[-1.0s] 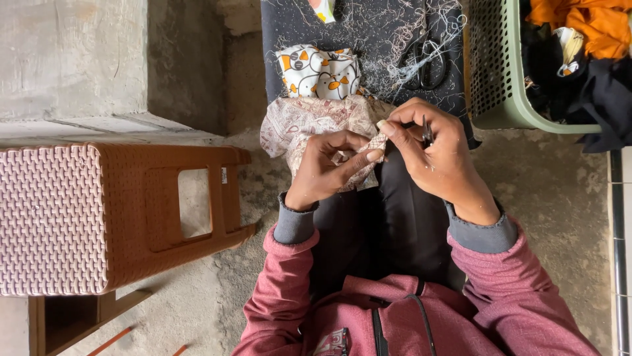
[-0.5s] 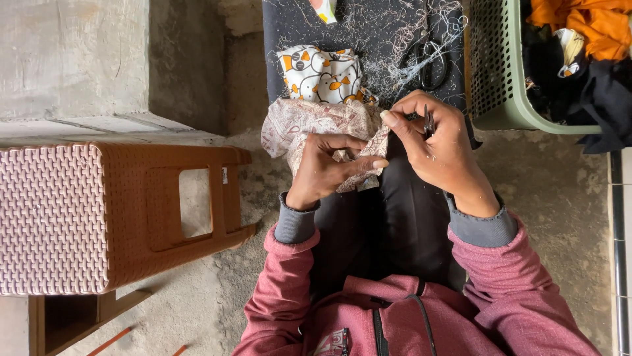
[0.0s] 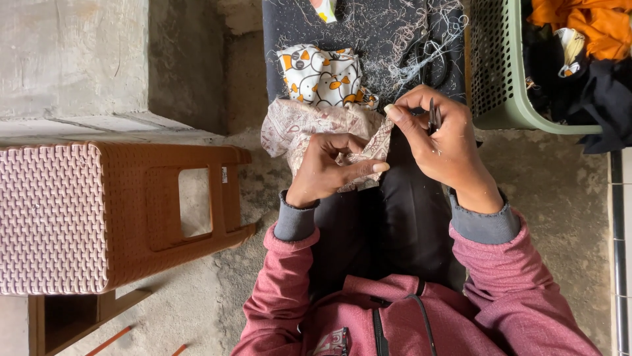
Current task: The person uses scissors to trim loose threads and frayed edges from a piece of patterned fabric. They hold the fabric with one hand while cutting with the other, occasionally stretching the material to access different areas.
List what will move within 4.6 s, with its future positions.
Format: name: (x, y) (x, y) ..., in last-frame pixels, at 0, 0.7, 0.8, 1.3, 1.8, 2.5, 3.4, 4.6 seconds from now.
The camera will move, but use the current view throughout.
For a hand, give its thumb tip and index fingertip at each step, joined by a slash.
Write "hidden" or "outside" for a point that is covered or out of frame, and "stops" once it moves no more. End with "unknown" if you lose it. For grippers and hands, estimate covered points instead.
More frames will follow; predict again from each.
small black thread snips: (433, 116) (434, 112) (428, 117) (419, 117) (427, 115) (412, 135) (399, 145) (394, 140)
left hand: (380, 168)/(367, 162) (381, 155)/(380, 138) (385, 153)/(381, 119) (383, 147)/(384, 136) (384, 167)/(384, 134) (381, 166)/(372, 121) (375, 161)/(364, 116) (380, 156)/(366, 111)
right hand: (393, 107)/(394, 115) (393, 106)/(394, 115) (387, 113)/(387, 120) (383, 119)/(383, 125) (389, 131)/(390, 126) (376, 143)/(382, 151) (404, 147)/(390, 144) (395, 143)/(388, 146)

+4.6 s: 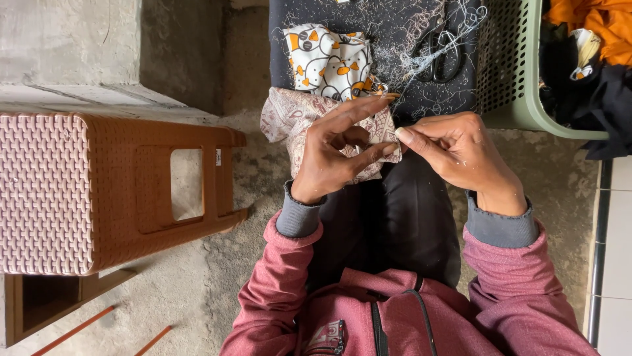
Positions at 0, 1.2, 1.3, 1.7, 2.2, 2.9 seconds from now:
right hand: (407, 135)/(399, 138) (407, 134)/(399, 136) (409, 135)/(400, 136) (407, 137)/(399, 140) (406, 135)/(398, 137) (397, 134)/(423, 160)

